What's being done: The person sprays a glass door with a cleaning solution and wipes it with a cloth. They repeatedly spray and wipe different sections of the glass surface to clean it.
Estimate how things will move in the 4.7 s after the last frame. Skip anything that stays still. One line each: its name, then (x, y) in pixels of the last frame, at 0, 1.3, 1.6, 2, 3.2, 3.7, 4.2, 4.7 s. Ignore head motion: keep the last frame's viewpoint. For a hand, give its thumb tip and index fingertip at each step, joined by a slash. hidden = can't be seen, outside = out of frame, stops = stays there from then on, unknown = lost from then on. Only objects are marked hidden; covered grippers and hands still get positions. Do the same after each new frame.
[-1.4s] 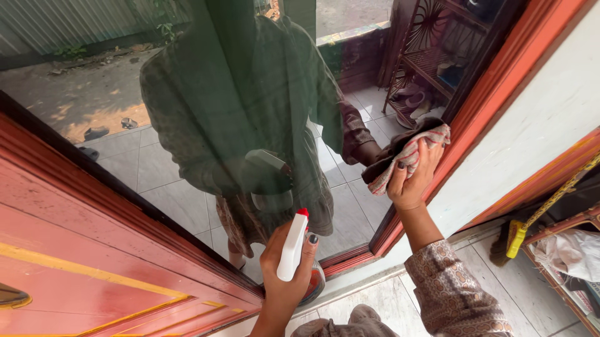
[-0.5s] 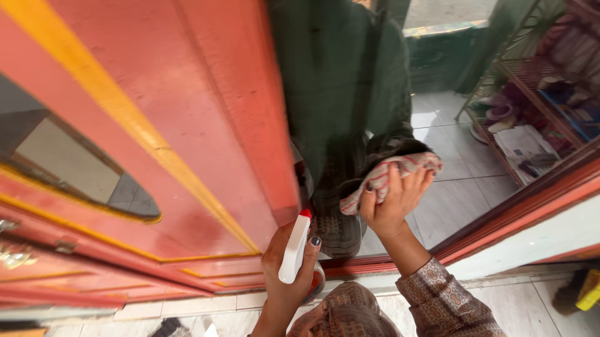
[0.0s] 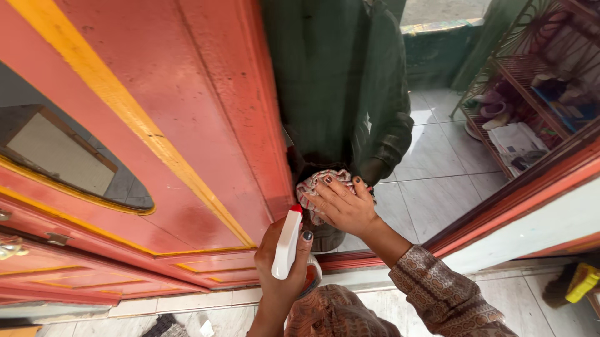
white spray bottle with red nozzle: (290, 255) (346, 243) (319, 244) (293, 247) (363, 238) (334, 241) (300, 249) (291, 252)
red-striped cleaning cloth: (328, 194) (491, 164) (434, 162) (350, 170) (513, 162) (453, 171) (384, 171) (327, 187)
left hand: (306, 234)/(297, 219) (366, 229)/(359, 212) (338, 229)/(330, 211) (310, 230)/(302, 215) (384, 226)/(377, 209) (354, 228)/(346, 211) (317, 231)/(308, 216) (307, 232)/(298, 217)
right hand: (316, 208)/(309, 190) (482, 165)/(523, 150) (418, 165)/(452, 143) (329, 183)/(338, 163) (504, 168)/(535, 147) (442, 176)/(473, 159) (367, 180)/(384, 158) (316, 200)/(308, 186)

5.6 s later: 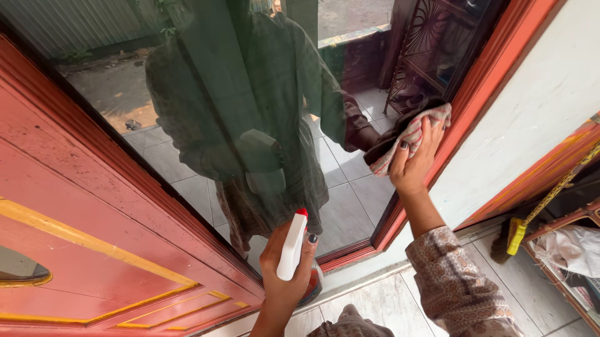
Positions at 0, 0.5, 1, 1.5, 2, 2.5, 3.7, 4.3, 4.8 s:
white spray bottle with red nozzle: (294, 256) (267, 266) (228, 288) (249, 269) (300, 248) (290, 260) (246, 295) (303, 271) (312, 270)
red-striped cleaning cloth: (410, 137) (371, 146) (265, 194) (295, 210) (382, 175) (396, 176) (284, 224) (383, 202) (403, 205)
left hand: (312, 239)/(302, 223) (284, 245)/(273, 231) (241, 263)/(229, 250) (264, 251)/(252, 237) (313, 238)/(303, 220) (301, 246)/(292, 229) (259, 279)/(248, 259) (318, 260)/(311, 240) (327, 260)/(320, 241)
right hand: (404, 142)/(427, 119) (358, 152)/(383, 125) (250, 212)/(244, 193) (286, 225)/(279, 212) (369, 187)/(374, 166) (387, 183)/(411, 166) (275, 233)/(265, 226) (371, 214)/(377, 194) (400, 212)/(422, 197)

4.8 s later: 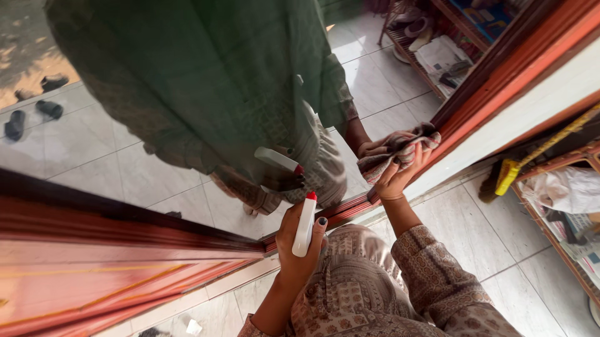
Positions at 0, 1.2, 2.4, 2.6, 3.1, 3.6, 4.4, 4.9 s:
white spray bottle with red nozzle: (305, 232) (242, 267) (297, 237) (292, 242) (267, 261) (243, 271) (283, 245) (298, 234)
red-striped cleaning cloth: (399, 153) (284, 189) (392, 157) (392, 161) (351, 170) (298, 182) (340, 178) (388, 156)
left hand: (321, 220)/(311, 200) (255, 248)/(240, 233) (313, 227)/(304, 208) (307, 231)/(299, 214) (279, 246)/(268, 232) (258, 253)/(243, 237) (296, 234)/(285, 215) (312, 224)/(302, 207)
right hand: (396, 160)/(421, 142) (268, 201)/(260, 194) (388, 165)/(411, 147) (389, 166)/(415, 153) (352, 172)/(377, 162) (292, 190)/(312, 175) (329, 190)/(320, 182) (382, 163)/(403, 150)

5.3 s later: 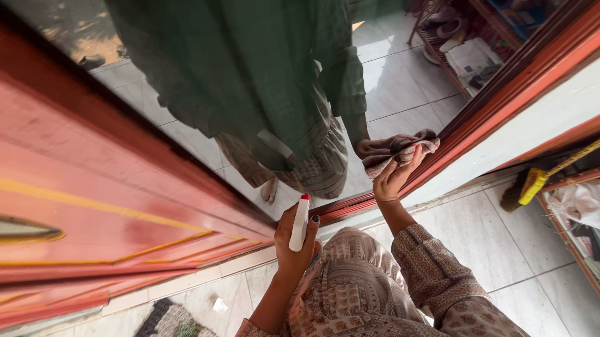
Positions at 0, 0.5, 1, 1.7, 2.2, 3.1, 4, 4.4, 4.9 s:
white spray bottle with red nozzle: (300, 228) (271, 241) (269, 240) (322, 211) (318, 209) (252, 225) (318, 198) (327, 197) (293, 210)
red-striped cleaning cloth: (401, 153) (332, 157) (299, 168) (406, 134) (418, 120) (284, 148) (426, 90) (434, 115) (420, 90)
left hand: (314, 219)/(304, 202) (284, 228)/(273, 211) (283, 225)/(271, 208) (338, 201)/(330, 181) (334, 198)/(325, 179) (265, 209)/(251, 189) (338, 185)/(330, 162) (349, 186)/(343, 162) (308, 197)/(298, 175)
right hand: (396, 157)/(420, 146) (318, 167)/(327, 152) (288, 181)/(275, 171) (398, 140)/(420, 121) (406, 128)/(435, 105) (272, 164)/(262, 150) (410, 104)/(438, 69) (431, 120)/(468, 98) (404, 101)/(451, 65)

